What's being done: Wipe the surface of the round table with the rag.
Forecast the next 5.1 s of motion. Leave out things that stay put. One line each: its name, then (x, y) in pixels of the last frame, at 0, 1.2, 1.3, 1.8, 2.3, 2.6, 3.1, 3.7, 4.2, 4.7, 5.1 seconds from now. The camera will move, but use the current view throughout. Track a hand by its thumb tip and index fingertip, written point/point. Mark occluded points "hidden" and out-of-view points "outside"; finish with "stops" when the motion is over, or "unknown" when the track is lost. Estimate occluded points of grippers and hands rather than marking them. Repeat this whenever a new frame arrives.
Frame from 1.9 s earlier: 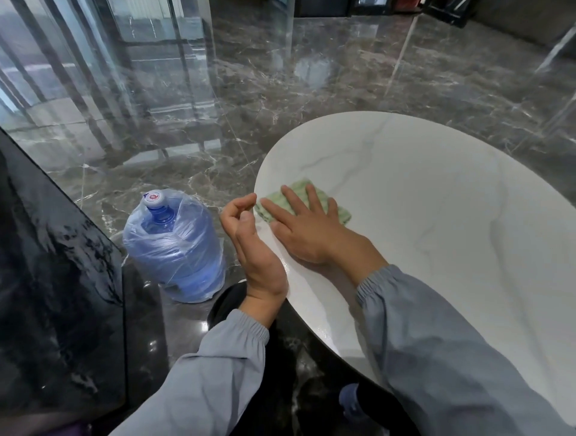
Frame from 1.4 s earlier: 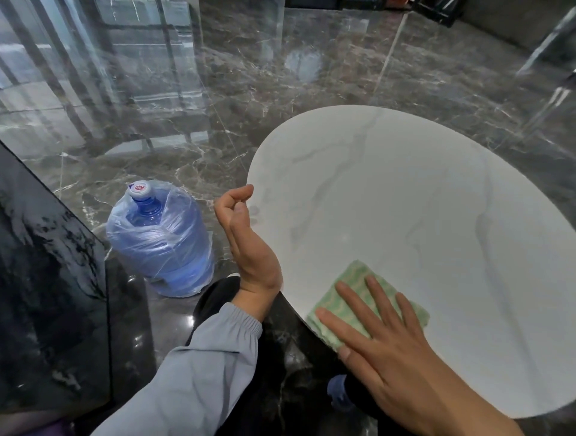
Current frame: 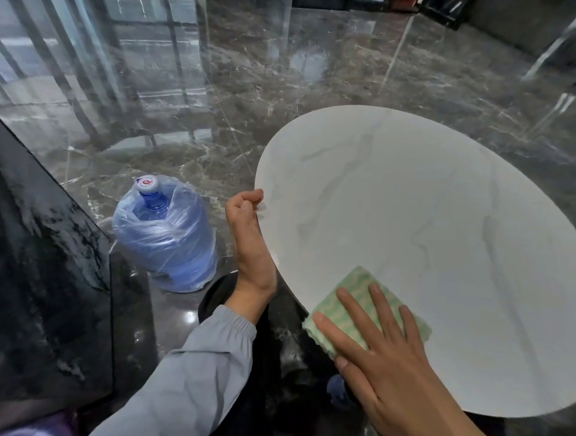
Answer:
green striped rag: (364, 321) (351, 243) (356, 242) (442, 224) (495, 217) (477, 206) (408, 173) (435, 148) (414, 140) (443, 134) (317, 117)
left hand: (245, 206)/(258, 195) (324, 222)/(324, 219) (337, 229)/(331, 224) (344, 229)/(336, 224) (338, 229)/(329, 220) (339, 233)/(334, 227) (346, 222)/(337, 217) (348, 216)/(346, 208) (342, 206)/(344, 192) (343, 184)/(345, 172) (342, 187)/(344, 173)
right hand: (340, 363)/(316, 318) (315, 253)/(307, 223) (325, 255)/(317, 226) (411, 222)/(411, 200) (471, 212)/(469, 193) (449, 198)/(449, 182) (387, 171)/(381, 157) (412, 145)/(411, 134) (394, 136)/(391, 126) (424, 127)/(424, 119) (300, 120)/(292, 115)

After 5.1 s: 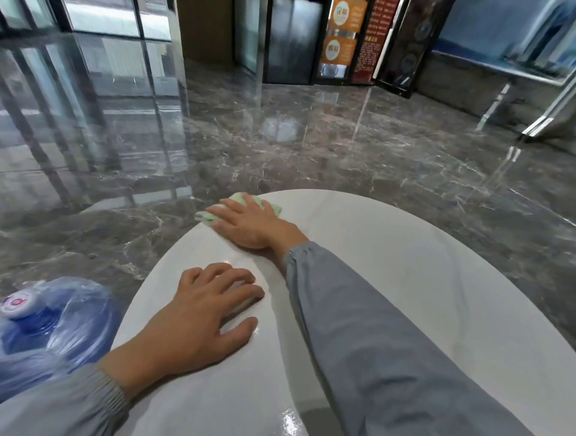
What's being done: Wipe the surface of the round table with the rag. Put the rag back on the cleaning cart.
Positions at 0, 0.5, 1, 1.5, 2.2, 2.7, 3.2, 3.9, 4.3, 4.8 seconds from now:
green striped rag: (239, 211) (463, 253) outside outside outside outside hidden outside outside hidden
left hand: (253, 320)/(260, 294) (252, 321)/(260, 295) (254, 323)/(259, 302) outside outside outside outside outside outside unknown
right hand: (214, 219)/(211, 209) (436, 239)/(442, 232) outside outside outside unknown

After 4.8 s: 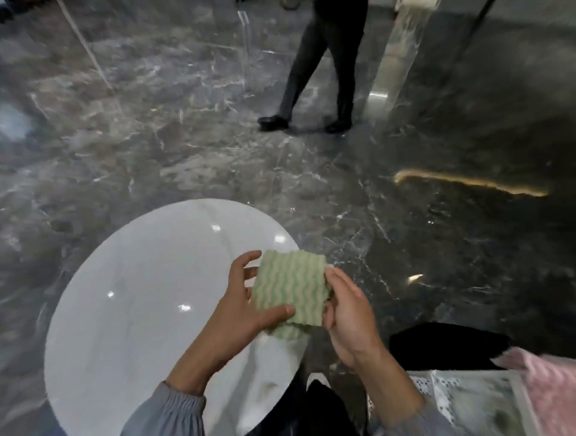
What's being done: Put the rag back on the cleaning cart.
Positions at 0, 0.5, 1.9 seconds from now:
green striped rag: (290, 289) (494, 284) outside
left hand: (293, 313)/(262, 255) (484, 313)/(493, 300) (551, 351)/(567, 346)
right hand: (325, 276)/(311, 271) (558, 285)/(520, 263) outside

